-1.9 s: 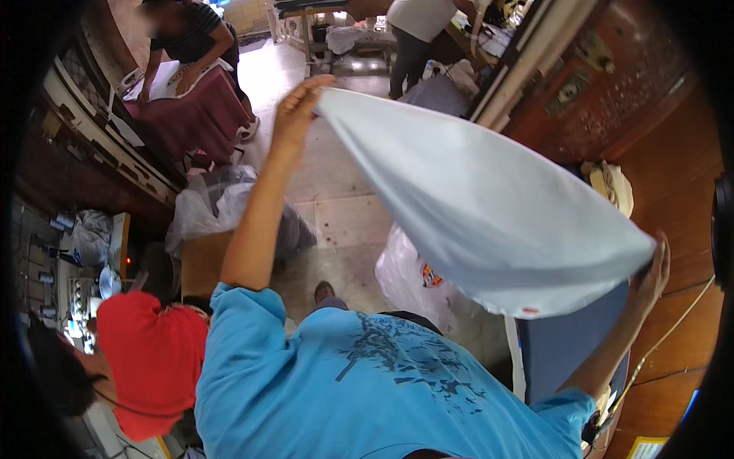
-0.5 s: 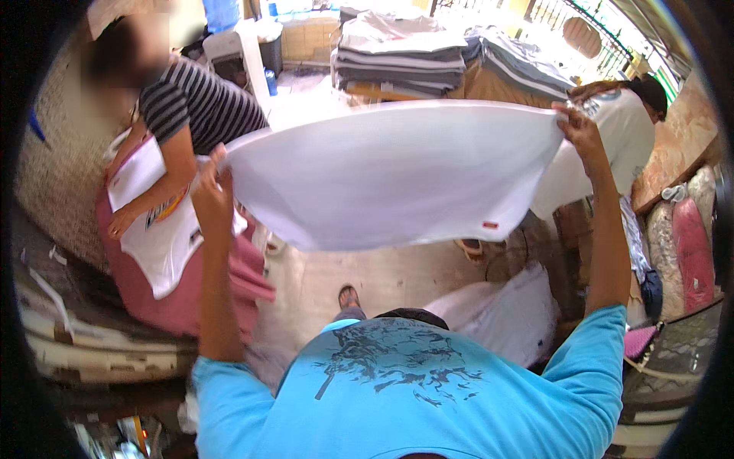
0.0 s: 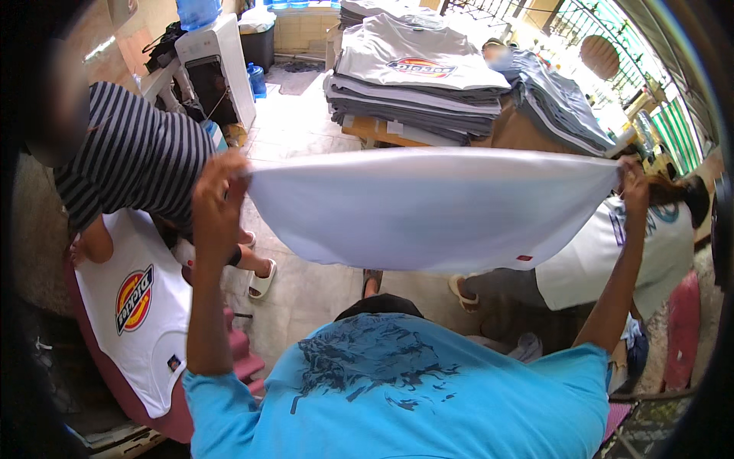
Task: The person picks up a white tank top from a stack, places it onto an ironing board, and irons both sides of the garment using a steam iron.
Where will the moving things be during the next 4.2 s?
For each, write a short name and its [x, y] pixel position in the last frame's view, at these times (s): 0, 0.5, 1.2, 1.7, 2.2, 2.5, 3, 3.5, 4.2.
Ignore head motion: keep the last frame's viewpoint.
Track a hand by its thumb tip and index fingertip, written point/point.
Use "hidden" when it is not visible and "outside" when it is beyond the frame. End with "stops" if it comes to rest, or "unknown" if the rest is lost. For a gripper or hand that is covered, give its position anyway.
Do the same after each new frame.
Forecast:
white Dickies tank top: [424, 207] [422, 20] [414, 95] [414, 95] [414, 95] [414, 95] [414, 95] hidden hidden
left hand: [245, 173]/[244, 163] outside [331, 68]/[335, 57] [380, 34]/[381, 29] [359, 46]/[354, 36] [304, 195]/[294, 197] [430, 332]/[426, 336] [421, 421]/[418, 424] [426, 452]/[426, 448]
right hand: [619, 164]/[618, 160] outside [521, 74]/[519, 76] [457, 48]/[461, 43] [459, 58]/[459, 55] [457, 28]/[456, 20] [335, 185]/[327, 191] [312, 368]/[309, 364] outside

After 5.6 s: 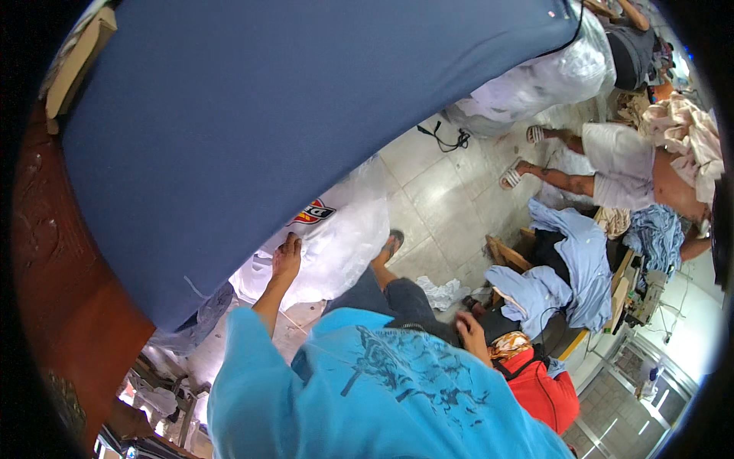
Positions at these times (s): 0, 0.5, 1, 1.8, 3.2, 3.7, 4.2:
white Dickies tank top: [321, 235] [399, 318] [281, 57] [308, 4] outside [379, 23] [388, 29]
left hand: [300, 242]/[298, 239] [267, 321]/[278, 310] unknown
right hand: [458, 323]/[457, 313] [499, 161]/[484, 145] outside [361, 5]/outside unknown

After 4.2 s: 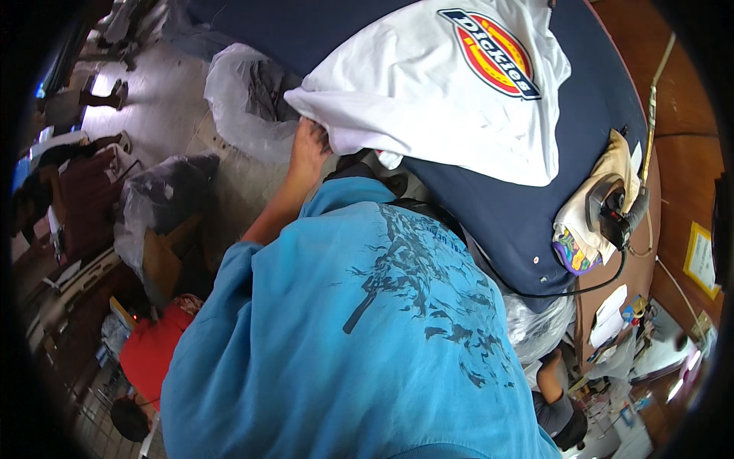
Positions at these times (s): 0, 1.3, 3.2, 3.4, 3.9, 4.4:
white Dickies tank top: [442, 98] [449, 93] [662, 345] outside [456, 301] [445, 236]
left hand: [304, 117]/[319, 117] [308, 99]/[320, 95] unknown
right hand: [525, 332]/[522, 331] [502, 253]/[500, 246] unknown

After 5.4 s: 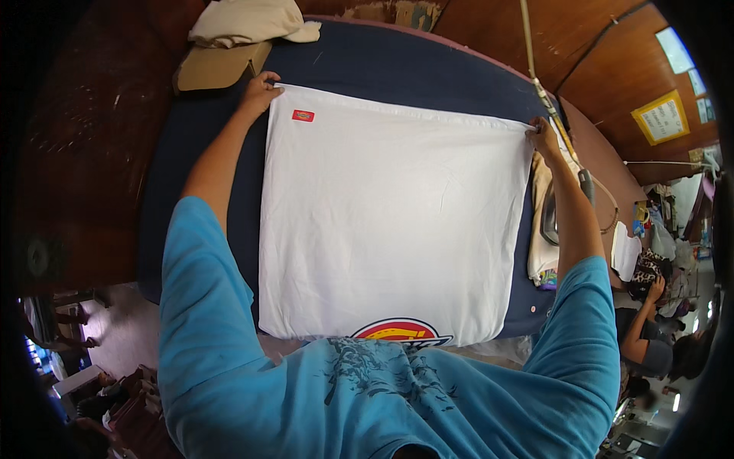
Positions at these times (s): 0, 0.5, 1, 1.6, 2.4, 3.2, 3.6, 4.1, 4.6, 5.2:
white Dickies tank top: [390, 229] [383, 240] [384, 238] [388, 238] [382, 247] stops
black steam iron with grey handle: [560, 212] [560, 212] [560, 212] [560, 212] [560, 212] [566, 217] [494, 205] [312, 153] [299, 147] [289, 169]
left hand: [270, 99]/[267, 86] [289, 127]/[291, 105] [261, 293]/[250, 292] [255, 309]/[242, 304] [303, 165]/[298, 141] [282, 115]/[277, 125] [284, 118]/[276, 120] [270, 124]/[265, 121] [262, 233]/[265, 244] [257, 235]/[263, 247]
right hand: [523, 132]/[526, 122] [487, 163]/[496, 144] [504, 298]/[514, 284] [499, 315]/[510, 306] [454, 195]/[468, 171] [577, 197]/[581, 198] [500, 191]/[502, 162] [286, 127]/[315, 120] [269, 125]/[293, 107] [260, 153]/[280, 131]

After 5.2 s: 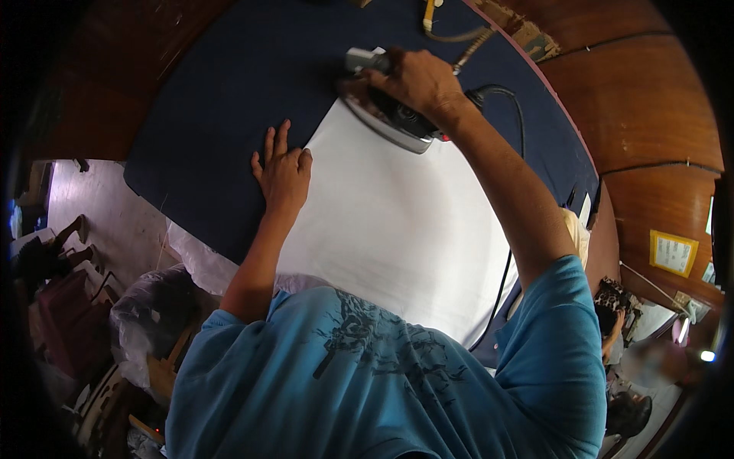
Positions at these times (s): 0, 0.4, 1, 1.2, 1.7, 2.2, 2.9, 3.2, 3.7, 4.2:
black steam iron with grey handle: [390, 109] [423, 80] [454, 163] [491, 148] [387, 163] [451, 246] [524, 192] [536, 192] [520, 189] [383, 136]
left hand: [304, 152]/[301, 166] [305, 155]/[303, 170] [384, 81]/[389, 62] [388, 80]/[392, 59] [367, 65]/[385, 56] [366, 66]/[384, 53] unknown
right hand: [368, 77]/[392, 68] [405, 33]/[426, 40] [449, 135]/[469, 137] [492, 108]/[504, 116] [364, 144]/[396, 131] [446, 246]/[463, 236] [524, 164]/[534, 162] [536, 167]/[543, 159] [516, 166]/[524, 160] [357, 125]/[374, 104]

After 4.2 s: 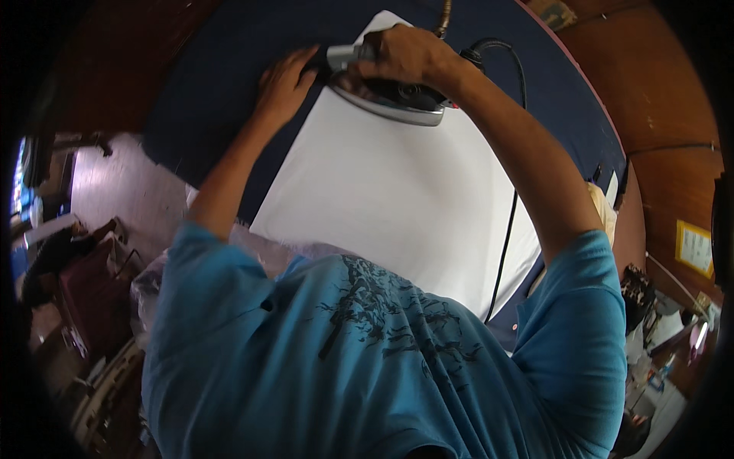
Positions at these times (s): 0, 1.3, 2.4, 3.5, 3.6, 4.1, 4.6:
black steam iron with grey handle: [388, 90] [331, 203] [379, 72] [381, 123] [366, 153] [372, 179] [476, 82]
left hand: [314, 72]/[317, 49] [258, 213]/[260, 208] [262, 222]/[264, 219] [269, 225]/[272, 214] [276, 228]/[278, 217] [258, 208]/[240, 192] [397, 38]/[401, 16]
right hand: [358, 77]/[378, 59] [320, 217]/[315, 184] [381, 13]/[394, 26] [372, 76]/[387, 71] [352, 115]/[373, 102] [358, 161]/[372, 135] [466, 52]/[481, 38]

